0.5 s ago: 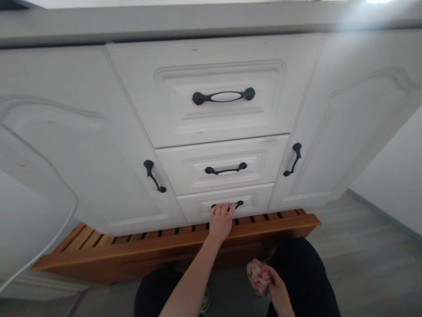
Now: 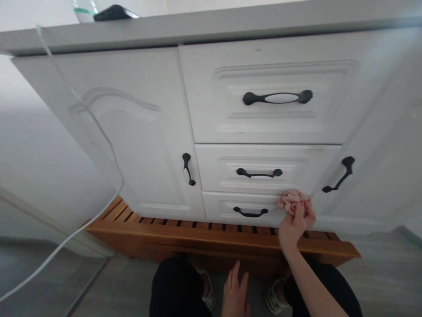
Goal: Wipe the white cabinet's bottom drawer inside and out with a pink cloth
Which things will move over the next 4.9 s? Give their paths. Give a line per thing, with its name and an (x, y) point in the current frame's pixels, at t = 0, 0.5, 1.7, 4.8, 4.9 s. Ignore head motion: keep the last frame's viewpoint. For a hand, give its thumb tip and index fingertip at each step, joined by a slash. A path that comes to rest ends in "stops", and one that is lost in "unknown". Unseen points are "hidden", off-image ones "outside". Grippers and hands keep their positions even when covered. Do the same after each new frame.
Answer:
pink cloth: (291, 202) (200, 200) (260, 234) (267, 285) (268, 285)
left hand: (245, 300)/(247, 273) (242, 311)/(240, 302) unknown
right hand: (291, 210)/(292, 197) (202, 206)/(193, 198) (274, 240)/(263, 224) (276, 287)/(269, 284) (276, 283)/(271, 277)

